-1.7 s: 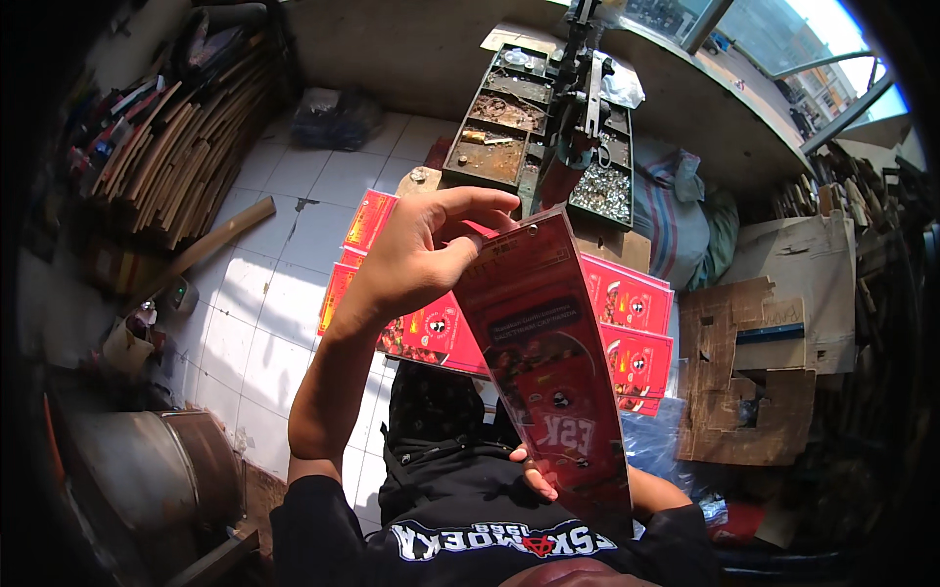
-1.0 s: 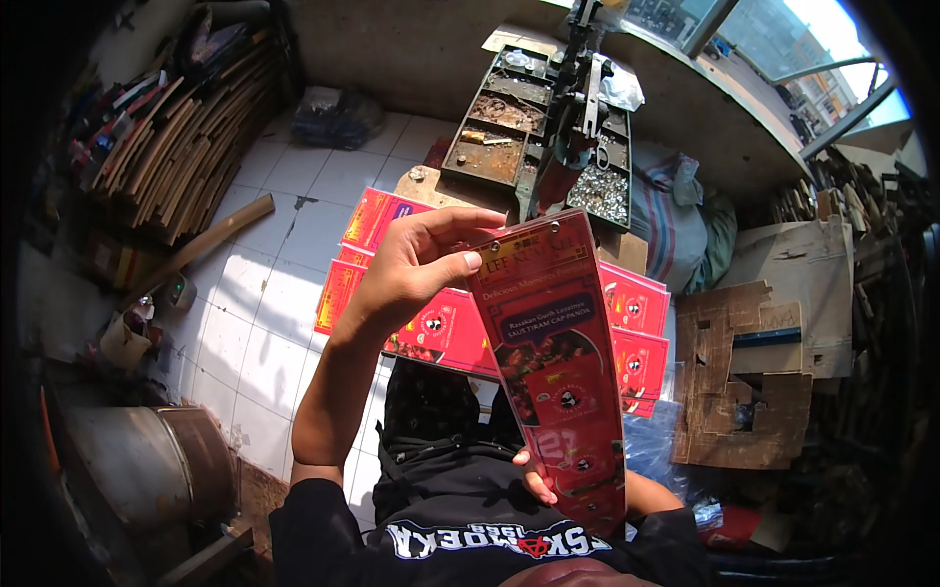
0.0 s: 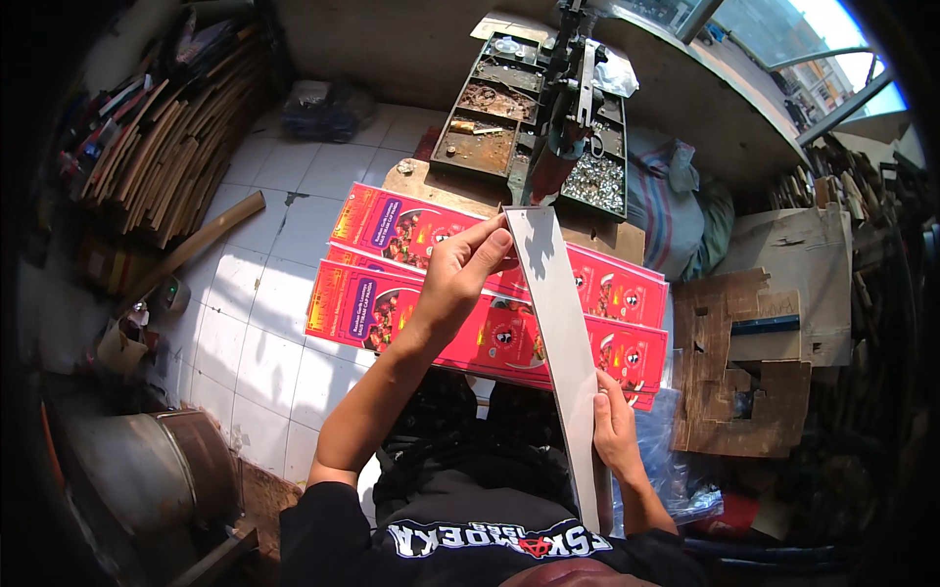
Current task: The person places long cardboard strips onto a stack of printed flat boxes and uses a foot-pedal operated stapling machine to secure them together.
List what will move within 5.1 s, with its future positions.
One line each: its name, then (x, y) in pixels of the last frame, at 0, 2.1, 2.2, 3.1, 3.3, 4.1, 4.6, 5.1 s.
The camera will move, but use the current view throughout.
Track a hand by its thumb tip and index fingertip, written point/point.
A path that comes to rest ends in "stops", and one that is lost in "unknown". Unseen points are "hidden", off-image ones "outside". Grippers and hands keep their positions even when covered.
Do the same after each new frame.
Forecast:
long red printed cardboard strip: (564, 345) (581, 328) (581, 328) (583, 334) (584, 340) (550, 377) (552, 386) (542, 383)
left hand: (510, 237)/(521, 220) (529, 225)/(527, 224) (529, 225)/(527, 224) (531, 226)/(532, 221) (535, 231)/(539, 235) (510, 260)/(520, 224) (506, 252)/(524, 217) (488, 249)/(509, 215)
right hand: (600, 395)/(594, 374) (620, 358)/(624, 332) unknown

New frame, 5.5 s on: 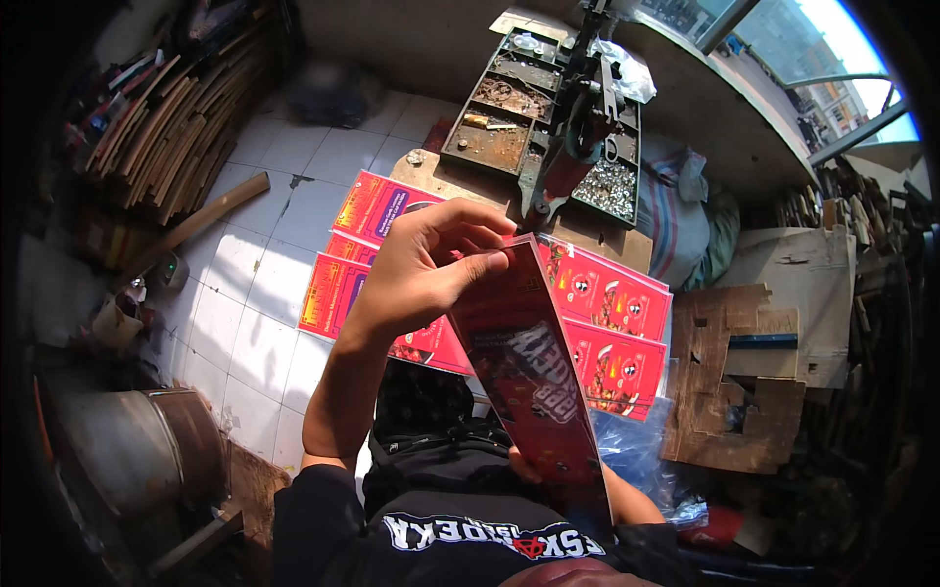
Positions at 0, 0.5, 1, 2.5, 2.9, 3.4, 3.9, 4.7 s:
long red printed cardboard strip: (538, 384) (428, 383) (486, 326) (490, 339) (486, 349) (491, 331) stops
stack of red printed cardboard strips: (452, 342) (452, 342) (452, 342) (452, 342) (518, 338) (512, 334) (509, 332) (503, 329)
left hand: (498, 260)/(509, 224) (301, 275)/(289, 250) (265, 249)/(260, 234) (345, 264)/(333, 239) (341, 273)/(334, 249) (333, 249)/(319, 228) (270, 285)/(308, 258) (289, 266)/(313, 249)
right hand: (548, 441)/(507, 451) (627, 433)/(580, 452) (669, 390)/(680, 354) (649, 367)/(643, 354) (646, 380)/(640, 368) (656, 365)/(653, 350) (676, 411)/(656, 372) (672, 398)/(658, 366)

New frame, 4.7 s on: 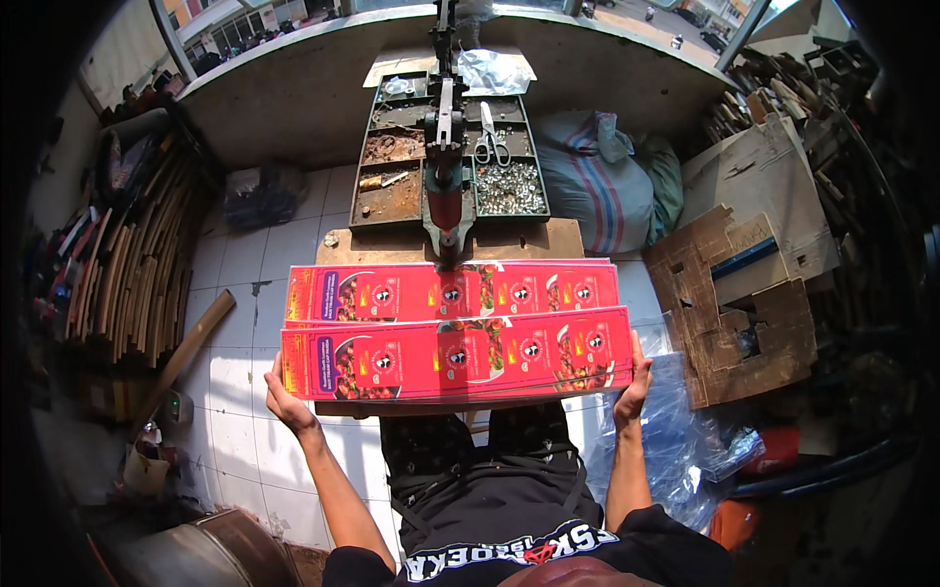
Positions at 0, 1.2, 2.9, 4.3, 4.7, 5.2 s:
left hand: (263, 373)/(279, 352) outside (308, 367)/(292, 336) (337, 381)/(311, 326) (275, 358)/(269, 339) (290, 367)/(300, 358)
right hand: (655, 358)/(633, 332) (479, 486)/(472, 476) (583, 341)/(589, 305) (617, 355)/(636, 332) (624, 353)/(633, 333) (629, 344)/(631, 328)

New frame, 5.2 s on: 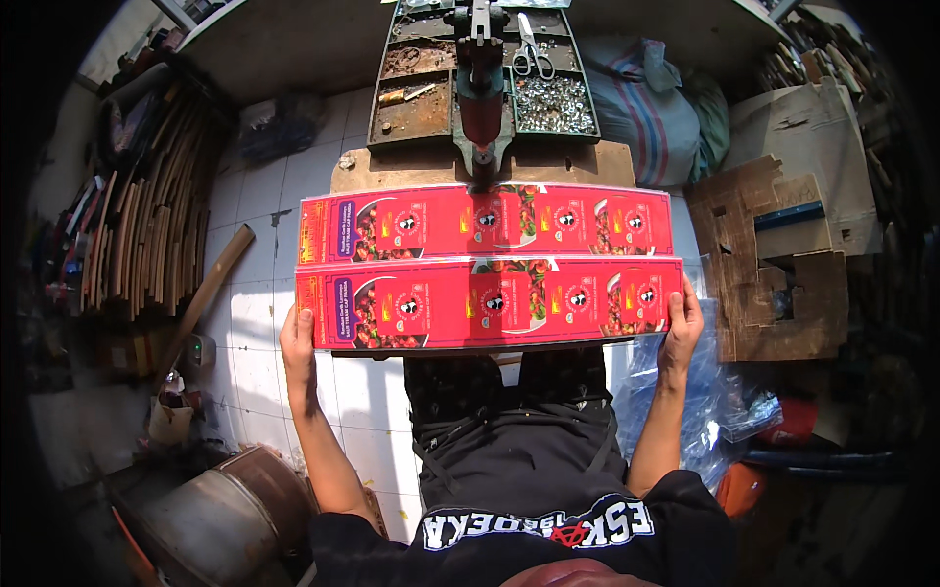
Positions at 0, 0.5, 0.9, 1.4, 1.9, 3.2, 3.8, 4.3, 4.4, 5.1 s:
left hand: (304, 306)/(316, 294) (293, 296)/(262, 281) (419, 137)/(407, 125) (432, 144)/(428, 134) (428, 145)/(426, 138) stops
right hand: (677, 292)/(679, 274) (686, 289)/(694, 275) (552, 185)/(550, 171) (528, 127)/(540, 99) (532, 127)/(554, 101) (532, 128)/(539, 103) (532, 123)/(556, 100) stops

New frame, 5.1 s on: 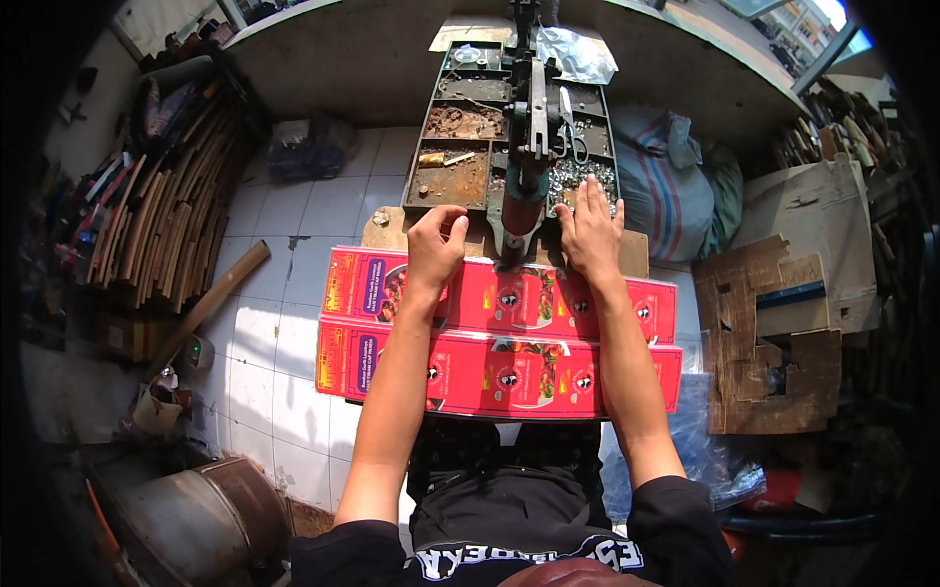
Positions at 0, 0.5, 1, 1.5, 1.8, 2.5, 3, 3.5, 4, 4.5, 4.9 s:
right hand: (560, 207)/(585, 183) (560, 208)/(583, 184) (561, 209)/(585, 181) (561, 208)/(586, 181) (579, 201)/(592, 177) (582, 205)/(589, 187) (579, 202)/(582, 190) (593, 192)/(588, 185) (590, 189)/(596, 181) (588, 186)/(597, 181) (600, 186)/(594, 175)

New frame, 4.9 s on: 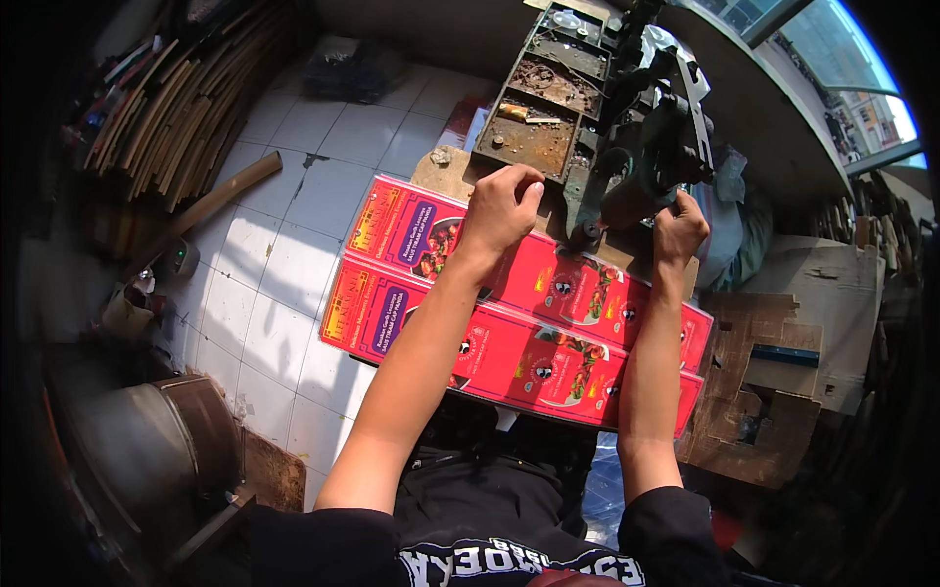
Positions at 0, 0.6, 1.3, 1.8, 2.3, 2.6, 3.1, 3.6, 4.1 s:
right hand: (671, 200)/(670, 187) (668, 191)/(670, 182) (672, 193)/(673, 184) (672, 193)/(673, 184) (672, 190)/(675, 181) (672, 187)/(672, 181) (659, 191)/(658, 187) (651, 194)/(649, 189) (652, 199)/(646, 191)

